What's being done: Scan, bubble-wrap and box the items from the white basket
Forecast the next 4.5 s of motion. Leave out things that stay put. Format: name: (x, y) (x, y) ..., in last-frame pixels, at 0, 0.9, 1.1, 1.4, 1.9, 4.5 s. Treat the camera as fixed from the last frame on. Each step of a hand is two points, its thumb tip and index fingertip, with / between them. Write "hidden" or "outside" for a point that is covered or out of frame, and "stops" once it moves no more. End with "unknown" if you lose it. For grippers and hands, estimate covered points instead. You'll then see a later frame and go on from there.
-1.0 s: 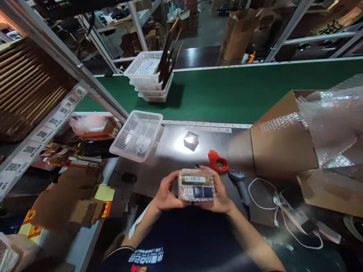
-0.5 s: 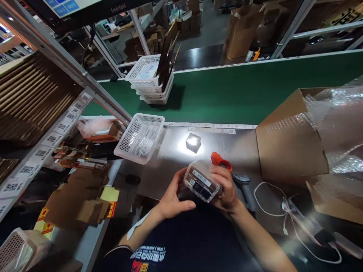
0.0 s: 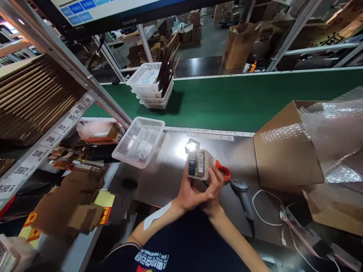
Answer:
bubble-wrapped bundle of small boxes: (200, 165) (171, 190) (168, 193) (168, 189) (167, 195) hidden
orange tape dispenser: (223, 172) (213, 169) (196, 178) (176, 190) (170, 189) (223, 172)
right hand: (198, 180)/(211, 168) (206, 172)/(209, 176) (196, 181)/(199, 187) (177, 193)/(185, 197) (172, 192)/(183, 194) (217, 206)/(213, 193)

